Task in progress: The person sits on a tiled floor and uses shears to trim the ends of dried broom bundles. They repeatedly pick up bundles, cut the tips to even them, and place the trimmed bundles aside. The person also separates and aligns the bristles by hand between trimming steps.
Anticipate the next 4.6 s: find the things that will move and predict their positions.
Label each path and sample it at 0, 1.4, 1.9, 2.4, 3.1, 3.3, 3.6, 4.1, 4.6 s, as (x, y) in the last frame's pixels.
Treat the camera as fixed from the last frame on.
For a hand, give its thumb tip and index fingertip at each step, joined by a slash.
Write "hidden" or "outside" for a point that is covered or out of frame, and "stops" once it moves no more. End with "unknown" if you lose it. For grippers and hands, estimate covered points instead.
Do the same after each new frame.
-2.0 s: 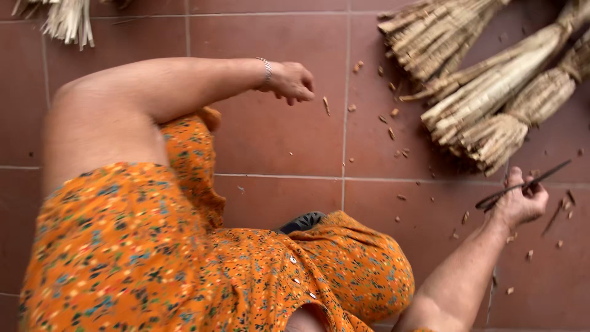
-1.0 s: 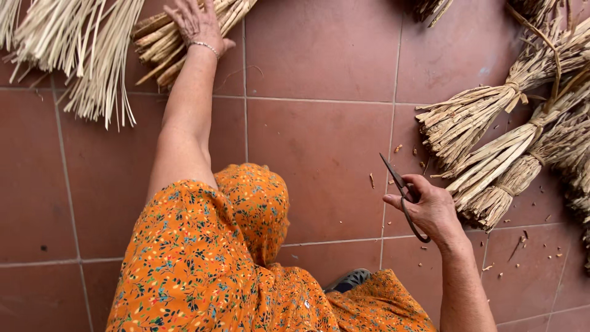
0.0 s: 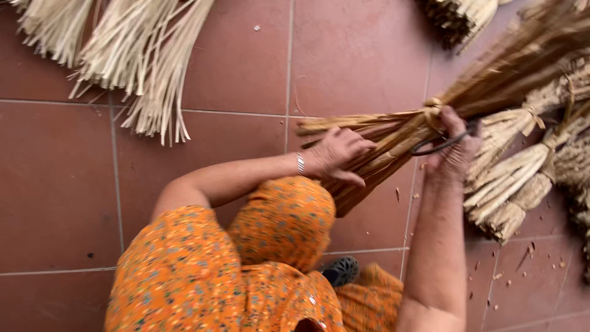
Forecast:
black metal shears: (452, 140) (371, 124) (433, 136) (425, 143) (452, 156) (455, 157) (439, 151) (462, 162) (462, 162)
brown dried stalk bundle: (433, 113) (394, 170) (420, 194) (445, 216) (462, 233) (465, 242) (471, 250) (471, 247) (479, 249)
left hand: (360, 179)/(367, 145) (418, 79)/(410, 60) (406, 97)/(407, 61) (397, 112)/(401, 77) (391, 121)/(401, 88) (387, 125)/(399, 93) (384, 122)/(396, 92) (382, 128)/(393, 98) (381, 126)/(392, 97)
right hand: (442, 109)/(462, 96) (370, 115)/(367, 97) (445, 141)/(425, 111) (439, 138)/(427, 112) (469, 162)/(444, 133) (468, 156)/(448, 134) (450, 146)/(436, 130) (473, 160)/(461, 140) (470, 165)/(446, 142)

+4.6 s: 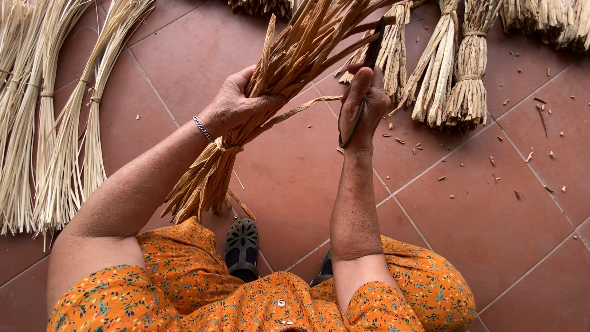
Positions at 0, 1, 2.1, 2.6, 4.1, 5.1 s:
black metal shears: (367, 76) (378, 76) (385, 81) (381, 84) (411, 81) (393, 81)
left hand: (281, 99)/(280, 74) (276, 100)/(277, 81) (273, 99)/(278, 94) (274, 103)/(277, 100) (283, 112)/(283, 87) (279, 104)/(284, 91)
right hand: (367, 71)/(348, 73) (379, 69)/(365, 64) (393, 77)/(367, 71) (385, 80)/(362, 91) (431, 79)/(397, 60) (401, 77)/(378, 89)

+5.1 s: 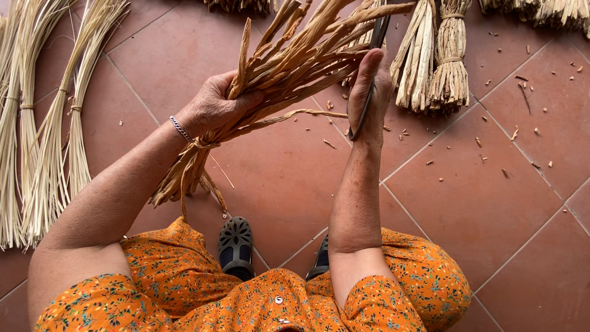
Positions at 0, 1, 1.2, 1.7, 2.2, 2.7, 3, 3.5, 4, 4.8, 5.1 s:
black metal shears: (372, 65) (307, 63) (327, 61) (329, 66) (334, 71) (314, 83) (293, 86) (309, 96) (333, 71) (292, 109) (320, 114)
brown dried stalk bundle: (242, 106) (244, 87) (245, 82) (244, 88) (246, 91) (242, 97) (248, 98) (263, 98) (258, 70) (256, 92) (276, 79)
left hand: (260, 97)/(265, 84) (258, 61)/(257, 53) (266, 70)/(259, 60) (260, 86)/(256, 64) (268, 83)/(256, 67) (234, 46)/(240, 48) (219, 37)/(235, 48) (256, 97)/(243, 45) (265, 89)/(260, 70) (251, 133)/(247, 102) (263, 120)/(265, 107)
right hand: (379, 59)/(358, 74) (305, 59)/(294, 66) (316, 56)/(318, 55) (318, 59)/(324, 54) (338, 62)/(318, 71) (296, 67)/(306, 53) (275, 77)/(276, 70) (294, 73)/(297, 68) (312, 57)/(322, 45) (265, 113)/(270, 99) (310, 96)/(320, 90)

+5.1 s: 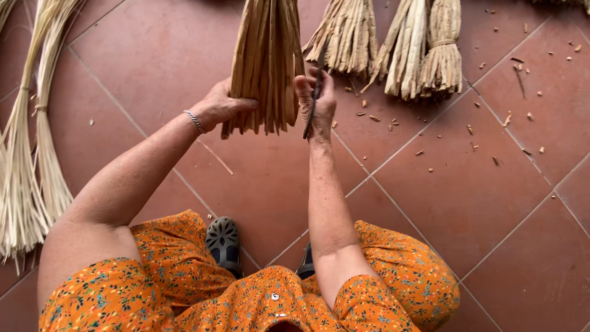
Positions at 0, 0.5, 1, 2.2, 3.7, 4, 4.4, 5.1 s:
black metal shears: (314, 97) (354, 95) (316, 82) (200, 68) (183, 188) (161, 207) stops
brown dried stalk bundle: (267, 60) (279, 4) stops
bunch of pale straw bundles: (32, 129) (32, 129) (32, 129) (32, 129) (22, 164) outside (170, 119) (314, 198)
left hand: (256, 104)/(256, 91) (270, 46)/(260, 14) (263, 125)/(260, 118) (110, 170)/(29, 146) (117, 183)/(111, 173) (116, 140)/(93, 125) (147, 171)/(146, 132) (153, 187)/(163, 174)
right hand: (304, 78)/(313, 71) (351, 80)/(344, 79) (311, 64)/(306, 62) (211, 58)/(215, 54) (190, 189)/(193, 168) (79, 156)/(119, 102) (173, 70)/(189, 58) (324, 263)/(340, 250)

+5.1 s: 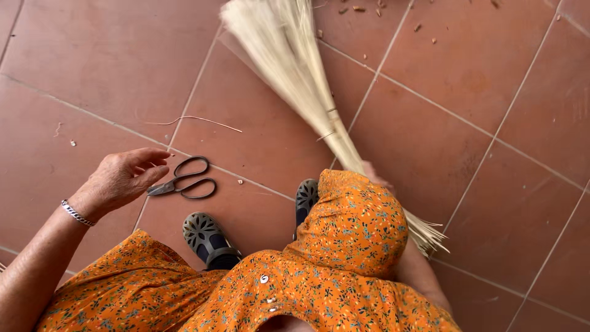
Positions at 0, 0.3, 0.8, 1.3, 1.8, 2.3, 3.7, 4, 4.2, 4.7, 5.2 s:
black metal shears: (183, 183) (183, 183) (183, 183) (183, 183) (183, 183) (183, 183) (183, 183) (146, 188) (155, 186) (188, 169) (194, 208)
bunch of pale straw bundles: (323, 115) (442, 132) (441, 119) (449, 67) (329, 11) (131, 45) (99, 183) (113, 174) (117, 168) (116, 154) (136, 168)
left hand: (165, 169)/(167, 154) (174, 173)/(175, 160) (188, 137)/(193, 110) (181, 138)/(179, 128) (284, 120)/(270, 86) (196, 143)/(172, 127) (64, 231)/(70, 233) (63, 217)/(48, 211) (120, 172)/(93, 168) (75, 162)/(79, 167) (110, 185)/(98, 171)
right hand: (354, 178)/(365, 160) (432, 190)/(451, 176) (421, 155)/(440, 146) (419, 100)/(432, 96) (311, 22)/(319, 5) (124, 55)/(115, 48) (152, 173)/(147, 161) (190, 170)/(171, 161) (200, 166)/(182, 156) (229, 155)/(219, 144) (232, 199)/(223, 181)

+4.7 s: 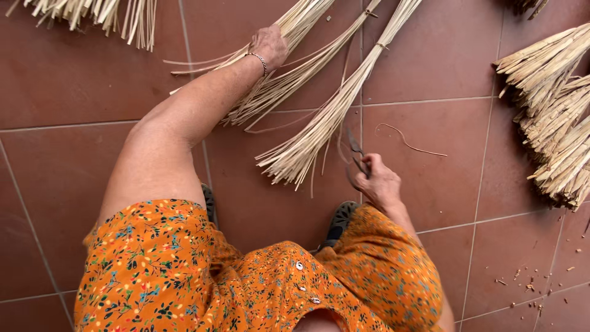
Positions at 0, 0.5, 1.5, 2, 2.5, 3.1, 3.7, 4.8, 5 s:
black metal shears: (358, 159) (359, 199) (305, 172) (286, 168) (248, 195) (243, 192) (245, 185) (254, 176) (253, 178)
bunch of pale straw bundles: (309, 69) (301, 91) (296, 116) (291, 118) (300, 128) (303, 115) (319, 88) (335, 74) (335, 74)
pale straw bundle: hidden hidden hidden hidden hidden hidden (138, 29) (201, 28) (211, 28)
left hand: (291, 39)/(282, 42) (277, 77)/(285, 59) (265, 123)/(249, 105) (275, 107)/(262, 102) (267, 138)/(259, 126) (273, 125)/(267, 123) (284, 75)/(272, 74) unknown
right hand: (363, 172)/(367, 158) (362, 214)/(370, 197) (302, 182)/(308, 175) (285, 179)/(291, 169) (249, 206)/(251, 193) (244, 204)/(246, 193) (248, 197)/(248, 185) (264, 194)/(259, 174) (269, 194)/(261, 177)

